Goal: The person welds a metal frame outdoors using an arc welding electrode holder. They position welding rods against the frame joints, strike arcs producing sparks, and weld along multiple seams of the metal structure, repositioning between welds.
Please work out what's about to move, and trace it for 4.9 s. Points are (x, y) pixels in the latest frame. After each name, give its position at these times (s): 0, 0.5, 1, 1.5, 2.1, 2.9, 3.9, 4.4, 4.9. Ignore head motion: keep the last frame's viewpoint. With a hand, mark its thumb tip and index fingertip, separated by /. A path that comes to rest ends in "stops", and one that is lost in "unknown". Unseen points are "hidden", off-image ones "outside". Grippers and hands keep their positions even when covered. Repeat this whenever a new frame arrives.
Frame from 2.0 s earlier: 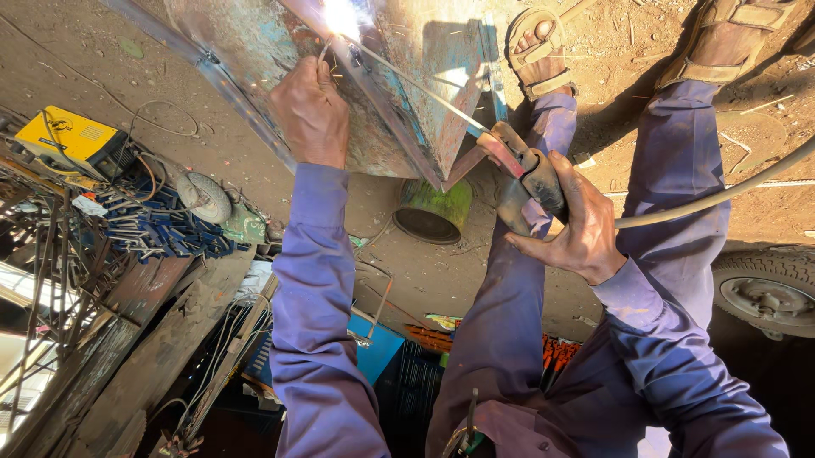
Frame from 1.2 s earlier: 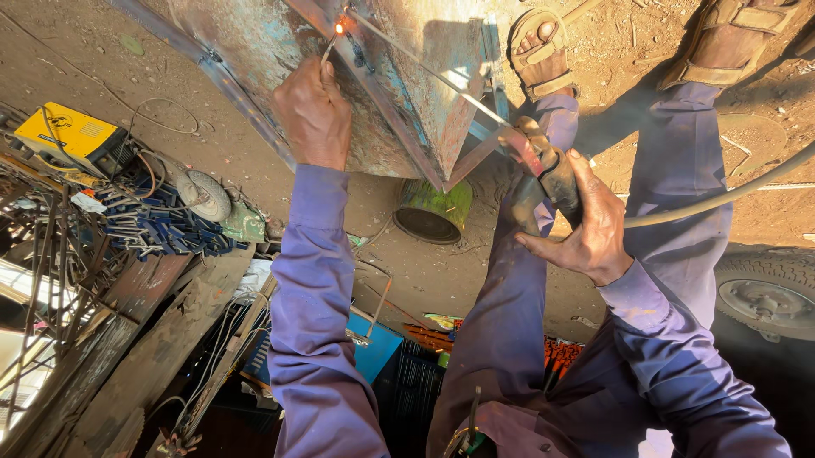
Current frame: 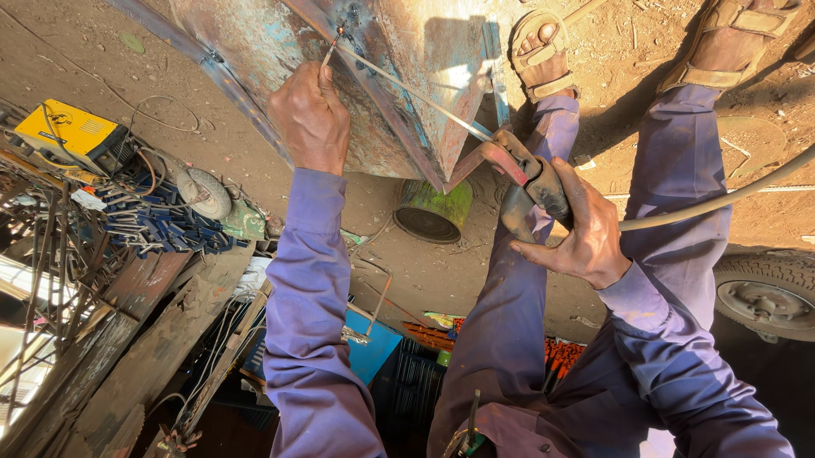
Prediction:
left hand: (322, 65)/(325, 77) (326, 73)/(326, 85) (334, 86)/(328, 80) (326, 68)/(325, 79) (331, 73)/(327, 79) (330, 81)/(325, 85) (543, 263)/(542, 255) (546, 261)/(542, 235) (544, 259)/(544, 243)

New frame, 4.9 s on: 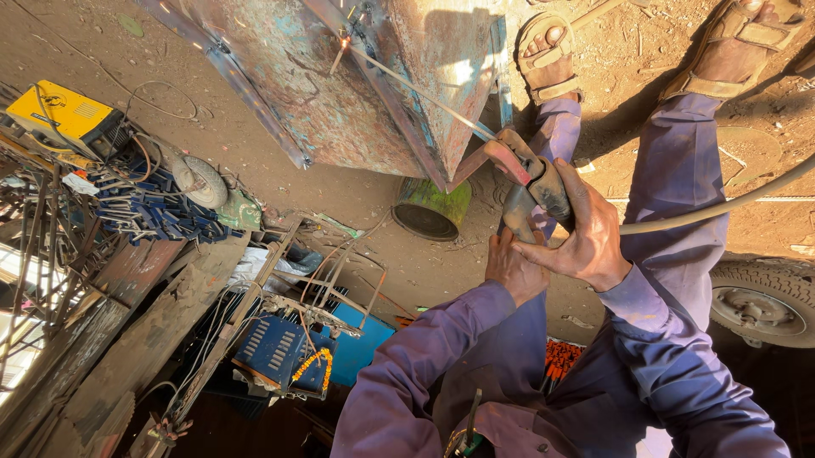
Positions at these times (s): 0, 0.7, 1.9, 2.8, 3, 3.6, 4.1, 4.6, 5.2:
left hand: (540, 261)/(540, 245) (543, 259)/(541, 239) (538, 254)/(534, 228) (544, 254)/(541, 228) (539, 253)/(535, 236) (539, 255)/(537, 245) (542, 252)/(535, 225) (538, 251)/(535, 238) (537, 252)/(537, 231)
right hand: (516, 247)/(561, 160) (513, 246)/(557, 159) (510, 241)/(552, 153) (512, 245)/(556, 158) (516, 237)/(564, 154) (507, 239)/(552, 152) stops

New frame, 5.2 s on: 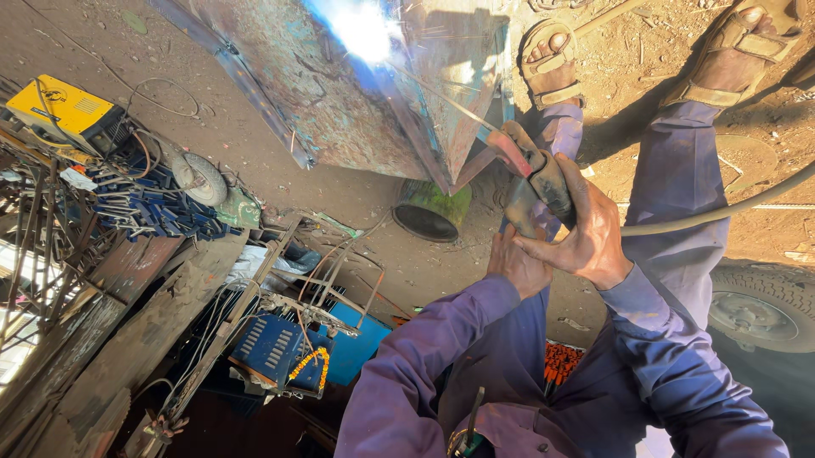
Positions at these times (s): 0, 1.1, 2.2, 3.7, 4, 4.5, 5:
electrode holder with welding electrode: (540, 173) (540, 166) (545, 164) outside (791, 439) (629, 389) (579, 379)
left hand: (544, 255)/(545, 234) (547, 255)/(544, 247) (549, 253)/(548, 241) (550, 307)/(542, 301) (519, 345)/(517, 336) (509, 364)/(511, 359) (448, 345)/(451, 340)
right hand: (519, 241)/(562, 154) (519, 236)/(564, 147) (524, 233)/(567, 144) outside (720, 419)/(795, 412) (604, 381)/(627, 374) (563, 374)/(580, 372)

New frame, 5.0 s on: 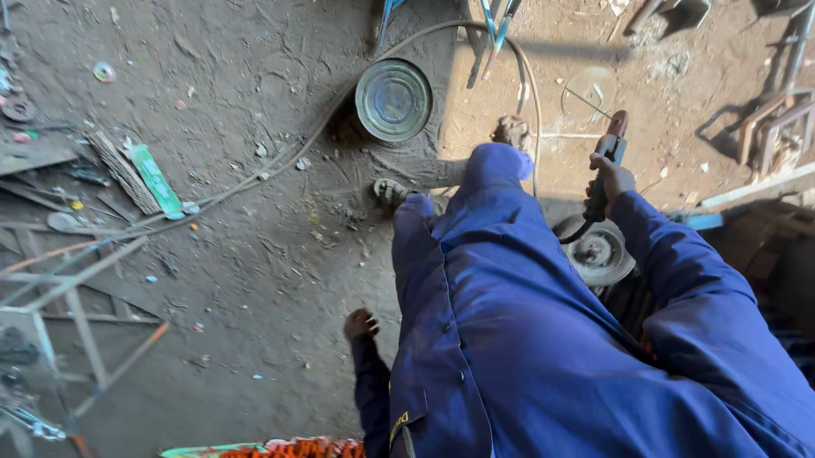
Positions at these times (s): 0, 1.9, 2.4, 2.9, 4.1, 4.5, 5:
electrode holder with welding electrode: (607, 159) hidden (389, 210) (212, 118) outside outside outside
left hand: (364, 302)/(363, 301) outside outside outside outside outside outside

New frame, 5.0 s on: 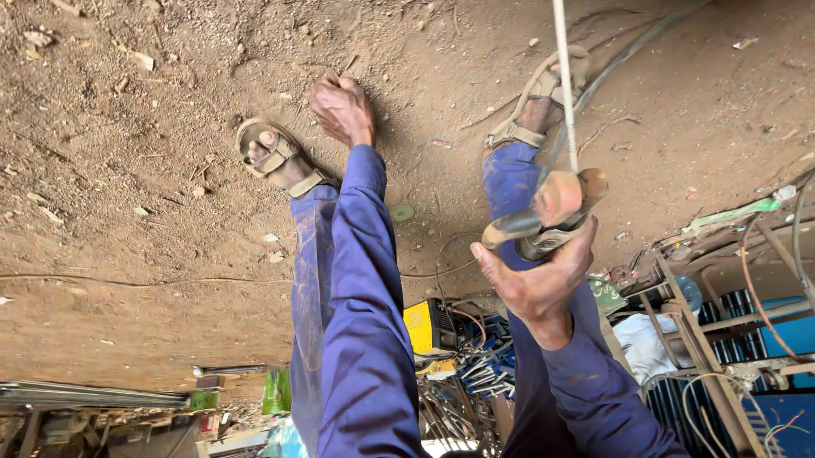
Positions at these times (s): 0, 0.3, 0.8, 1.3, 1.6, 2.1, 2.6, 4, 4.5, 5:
electrode holder with welding electrode: (550, 223) (540, 210) (781, 321) (606, 317) (401, 279) (399, 199) (362, 274) outside outside outside
left hand: (336, 64)/(322, 70) (354, 104)/(336, 93) (354, 144)/(360, 141) unknown
right hand: (480, 245)/(554, 203) (476, 242)/(547, 203) (792, 378)/(732, 298) (568, 361)/(575, 306) (349, 332)/(372, 264) (354, 199)/(399, 213) (315, 302)/(352, 258) unknown

